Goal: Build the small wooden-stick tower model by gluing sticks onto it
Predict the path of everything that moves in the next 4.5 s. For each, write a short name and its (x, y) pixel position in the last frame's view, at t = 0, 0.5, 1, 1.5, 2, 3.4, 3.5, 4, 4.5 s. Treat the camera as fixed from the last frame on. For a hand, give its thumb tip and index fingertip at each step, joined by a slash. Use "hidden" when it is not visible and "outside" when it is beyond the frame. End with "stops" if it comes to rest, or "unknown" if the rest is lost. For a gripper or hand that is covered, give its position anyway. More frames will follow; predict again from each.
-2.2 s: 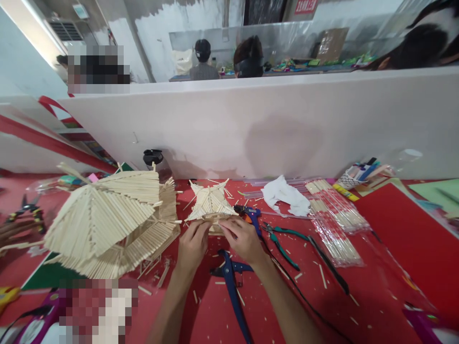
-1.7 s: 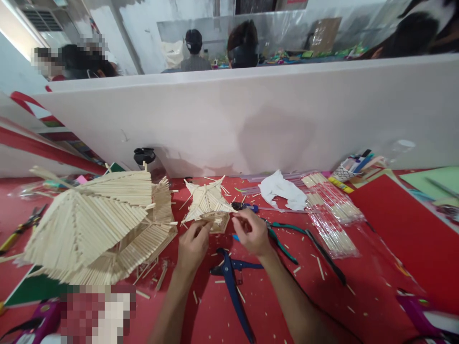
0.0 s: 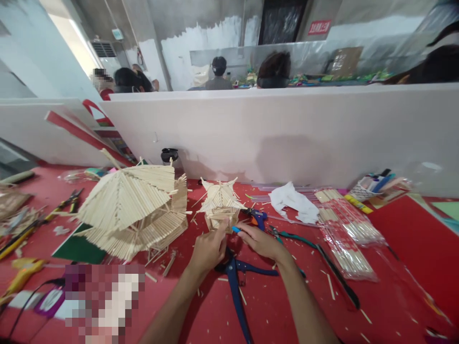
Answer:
blue marker pen: (237, 230) (242, 228) (247, 225) (253, 223) (258, 226) (238, 218) stops

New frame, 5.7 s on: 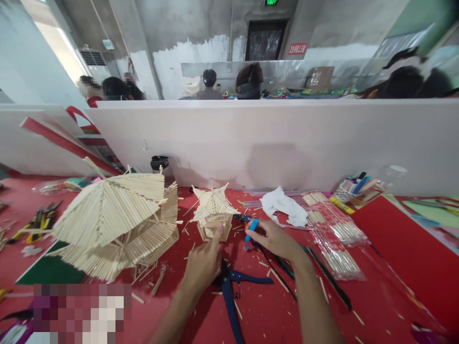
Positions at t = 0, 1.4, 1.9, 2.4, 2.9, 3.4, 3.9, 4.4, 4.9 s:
blue marker pen: (251, 230) (240, 246) (252, 242) (240, 249) (244, 234) (237, 239) (238, 238) (238, 246) (237, 249)
left hand: (213, 251)/(220, 226) (216, 241)/(220, 227) (215, 241)/(218, 228) (232, 256)/(229, 263) (226, 254)/(220, 266) (227, 254)/(225, 263) (230, 254)/(229, 261) (213, 232)/(221, 225) (213, 230)/(222, 224)
right hand: (247, 231)/(248, 236) (244, 257)/(241, 251) (238, 244)/(237, 242) (229, 254)/(228, 249) (246, 226)/(243, 226) (235, 237)/(234, 237) (233, 242)/(236, 241) (238, 243)/(236, 229) (236, 243)/(231, 233)

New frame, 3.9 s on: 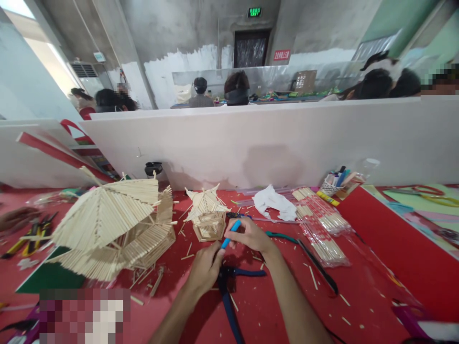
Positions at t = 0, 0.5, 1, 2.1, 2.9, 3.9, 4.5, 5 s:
blue marker pen: (231, 234) (232, 243) stops
dark blue cutting pliers: (224, 277) (224, 277) (224, 277) (224, 277) (224, 260) (224, 268) stops
thin wooden stick: hidden (210, 221) (212, 220) (202, 248) (190, 243) (202, 247) stops
left hand: (224, 250)/(224, 258) (207, 231)/(214, 223) (207, 229)/(215, 223) (205, 247)/(204, 246) (195, 245)/(195, 242) (204, 248)/(205, 247) stops
right hand: (225, 237)/(228, 237) (232, 240)/(229, 227) (229, 239)/(224, 231) (238, 274)/(242, 253) (228, 273)/(224, 273) (229, 280)/(225, 285) (231, 280)/(226, 288) (228, 282)/(221, 282)

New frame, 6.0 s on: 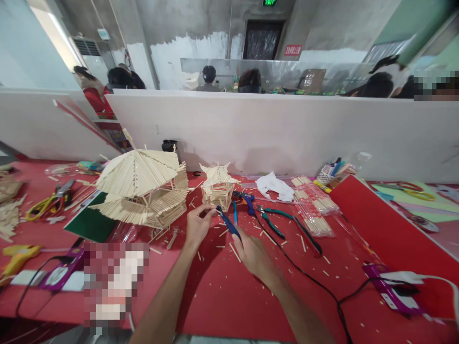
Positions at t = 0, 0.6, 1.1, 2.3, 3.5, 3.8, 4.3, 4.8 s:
dark blue cutting pliers: (230, 226) (230, 226) (230, 226) (220, 235) stops
thin wooden stick: (214, 209) (214, 210) (214, 210) (211, 210) (221, 204) (224, 198) (226, 194) (223, 193)
left hand: (216, 210)/(217, 210) (215, 211)/(215, 211) (217, 210)/(216, 212) (214, 209)/(213, 208) (217, 206)/(217, 206) (229, 204)/(225, 204) (227, 193)/(226, 198) (219, 195)/(218, 196)
right hand: (235, 235)/(231, 229) (236, 232)/(233, 244) (236, 233)/(231, 238) (225, 240)/(229, 224) (229, 203)/(226, 204) (226, 197)/(225, 199) (228, 195)/(226, 196) (229, 191)/(226, 194)

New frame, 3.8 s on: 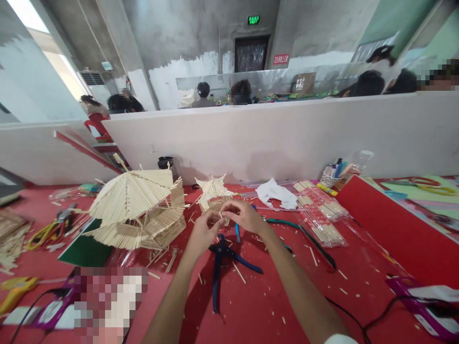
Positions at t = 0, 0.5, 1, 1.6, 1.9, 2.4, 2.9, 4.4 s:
left hand: (226, 220)/(223, 220) (223, 208)/(223, 213) (216, 211)/(215, 211) (214, 212)/(218, 207) (212, 213)/(218, 210) (213, 213)/(219, 209) (217, 210)/(219, 210) (222, 213)/(223, 216)
right hand: (222, 213)/(222, 214) (225, 210)/(223, 211) (227, 205)/(223, 208) (223, 206)/(219, 208) (228, 205)/(223, 207) (224, 209)/(221, 209) stops

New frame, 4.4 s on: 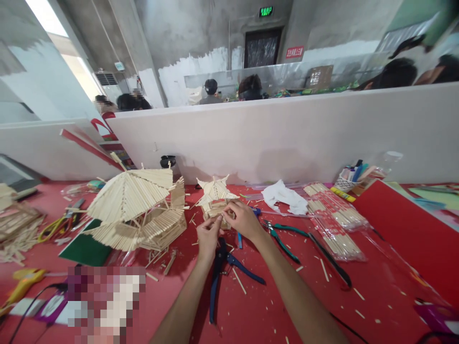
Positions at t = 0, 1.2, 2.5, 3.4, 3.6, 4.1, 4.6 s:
thin wooden stick: (221, 215) (222, 213) (222, 212) (225, 206) (222, 208) stops
left hand: (223, 217)/(224, 220) (224, 220)/(219, 216) (193, 230)/(194, 233) (216, 216)/(220, 212) stops
right hand: (225, 212)/(225, 214) (225, 212)/(224, 214) (225, 213)/(224, 214) (239, 208)/(233, 208) (246, 213)/(245, 214) (240, 241)/(243, 242) (250, 219)/(258, 218)

